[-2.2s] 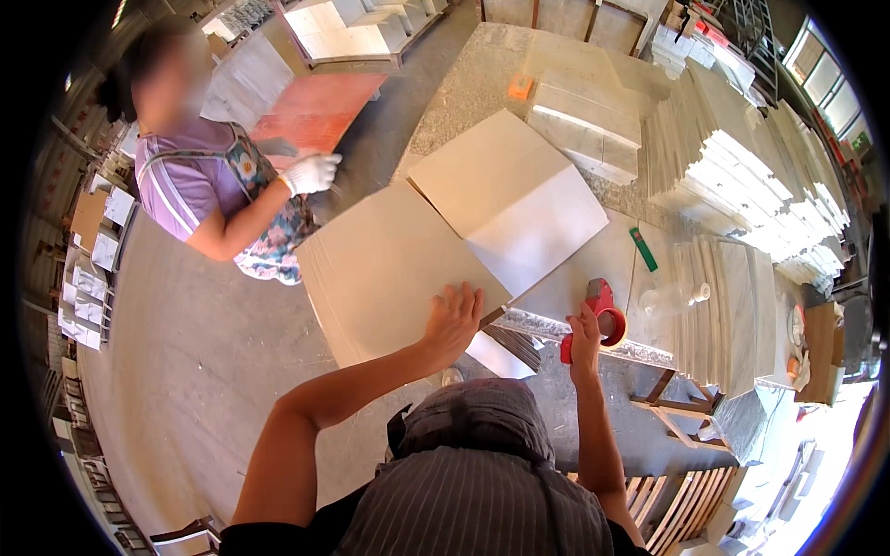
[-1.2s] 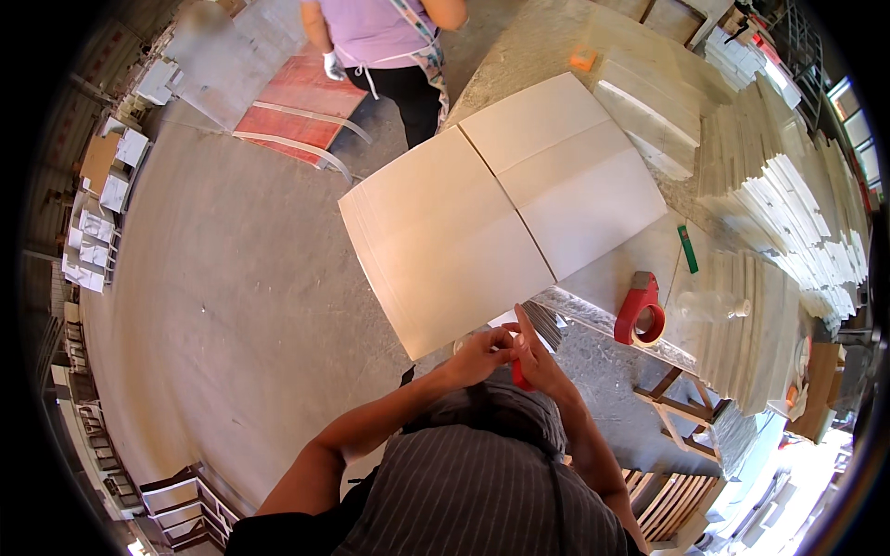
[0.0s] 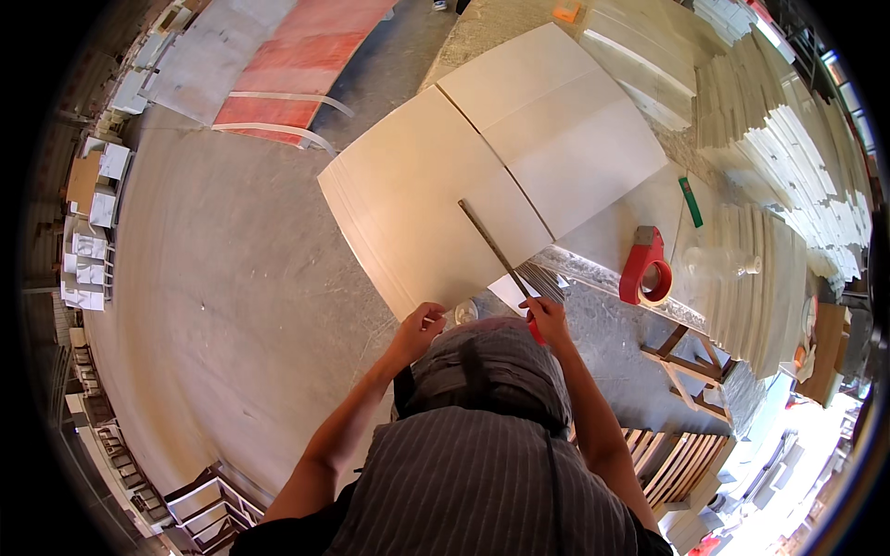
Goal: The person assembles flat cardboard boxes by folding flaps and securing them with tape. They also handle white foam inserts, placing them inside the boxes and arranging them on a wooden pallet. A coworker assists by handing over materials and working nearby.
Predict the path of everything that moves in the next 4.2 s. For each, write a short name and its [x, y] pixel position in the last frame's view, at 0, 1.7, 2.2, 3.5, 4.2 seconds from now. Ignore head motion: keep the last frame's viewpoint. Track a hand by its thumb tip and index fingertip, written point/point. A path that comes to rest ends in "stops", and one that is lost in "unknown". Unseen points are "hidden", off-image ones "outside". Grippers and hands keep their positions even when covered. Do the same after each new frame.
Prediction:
red tape measure: [535, 328] [529, 331] [529, 331] [516, 325] [505, 301]
right hand: [531, 300]/[523, 308] [528, 300]/[523, 305] [528, 301]/[523, 306] [509, 291]/[502, 299] [499, 271]/[495, 279]

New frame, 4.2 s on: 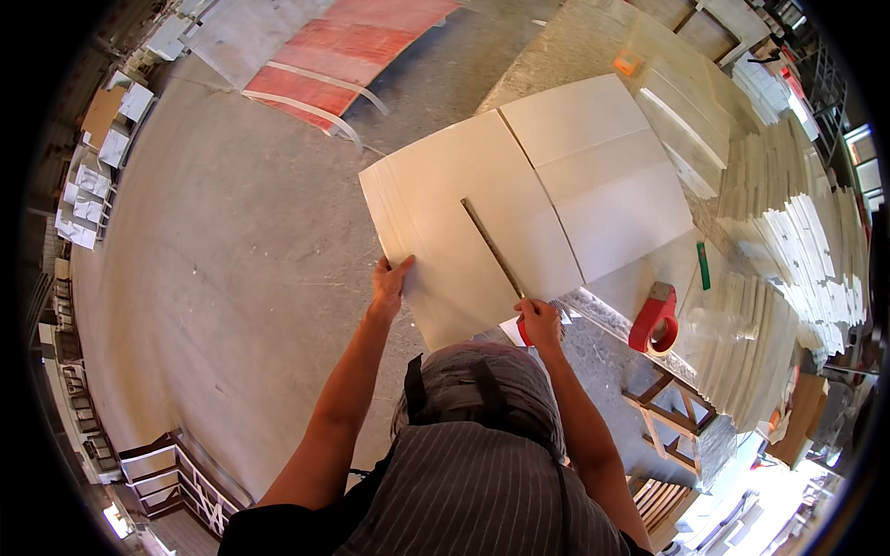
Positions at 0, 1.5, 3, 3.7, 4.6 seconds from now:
flat white cardboard box: [530, 199] [529, 199] [522, 198] [373, 79] [319, 376]
red tape measure: [524, 331] [509, 332] [521, 363] [527, 387] hidden
left hand: [411, 257]/[407, 251] [412, 259]/[404, 254] [408, 256]/[415, 247] [199, 210]/[211, 183] [162, 415]/[177, 330]
right hand: [525, 302]/[518, 309] [519, 302]/[522, 313] [528, 331]/[512, 344] [533, 352]/[516, 348] [513, 470]/[572, 446]

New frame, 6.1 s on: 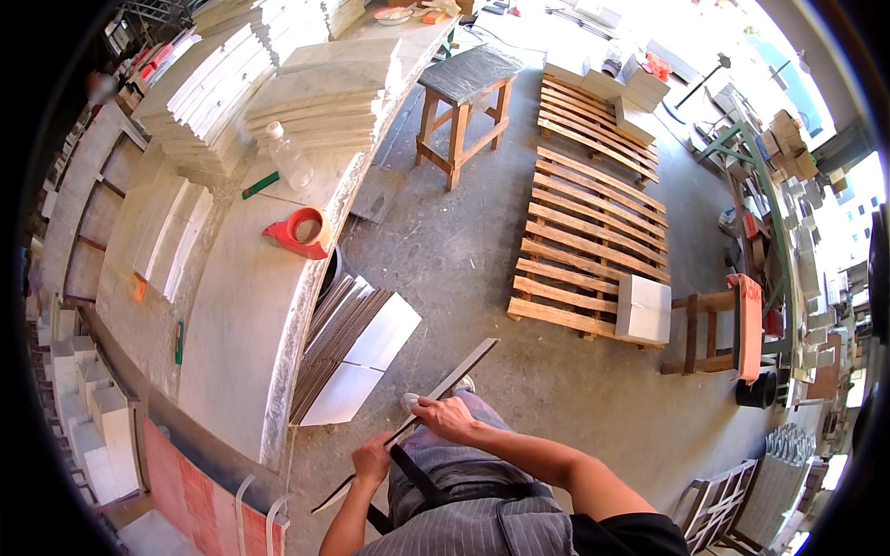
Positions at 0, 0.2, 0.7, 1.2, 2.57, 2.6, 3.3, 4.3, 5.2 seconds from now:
flat white cardboard box: [410, 421] [413, 396] [386, 376] [359, 359] hidden hidden hidden hidden hidden
red tape measure: hidden hidden hidden [451, 430] [400, 402] [400, 402] [412, 407] [443, 395] [450, 447]
stack of flattened cardboard boxes: [352, 350] [352, 350] [352, 350] [352, 350] [368, 361] [368, 362] [372, 363] [376, 377] [376, 377]
left hand: [393, 444]/[391, 434] [386, 438]/[388, 427] [370, 401]/[369, 398] [348, 369]/[335, 354] [369, 382]/[347, 357] [369, 382]/[348, 357] [358, 372]/[346, 348] [404, 430]/[400, 416] [429, 462]/[432, 450]
right hand: [418, 420]/[423, 415] [425, 410]/[425, 403] [480, 404]/[476, 395] [442, 413]/[441, 410] [390, 381]/[395, 385] [390, 381]/[396, 385] [400, 387]/[405, 394] [442, 386]/[437, 390] [452, 451]/[447, 436]

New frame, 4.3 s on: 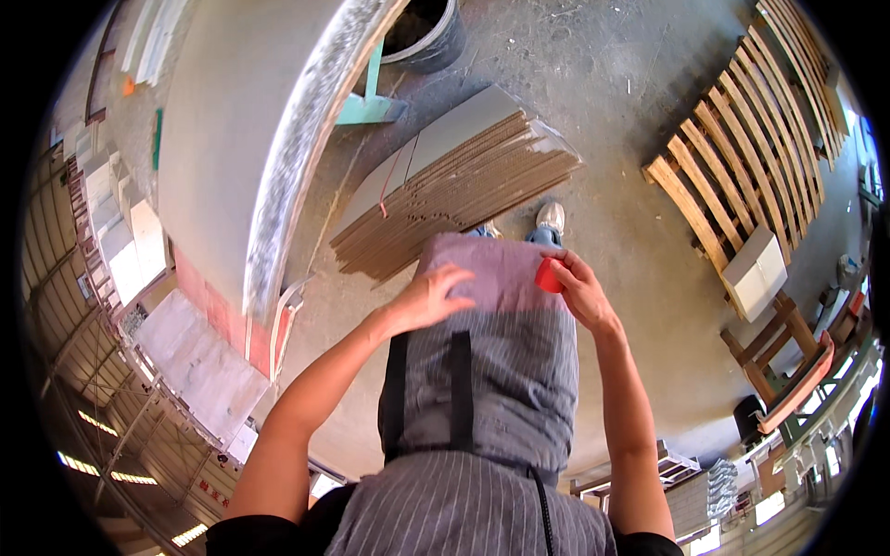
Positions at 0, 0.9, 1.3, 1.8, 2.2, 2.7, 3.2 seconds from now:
red tape measure: [549, 275] [535, 426] [502, 460] [486, 473] [555, 450] [565, 373] [573, 364]
stack of flattened cardboard boxes: [448, 188] [448, 188] [448, 188] [448, 188] [448, 188] [450, 159] [440, 130]
left hand: [469, 308]/[472, 278] [492, 433]/[504, 412] [470, 459]/[480, 433] [477, 437]/[475, 424] [484, 356]/[478, 345] [473, 208]/[471, 205] [412, 178]/[415, 167]
right hand: [554, 264]/[542, 260] [537, 442]/[542, 413] [508, 487]/[515, 470] [488, 510]/[500, 494] [566, 458]/[571, 420] [572, 364]/[565, 356] [580, 355]/[576, 349]

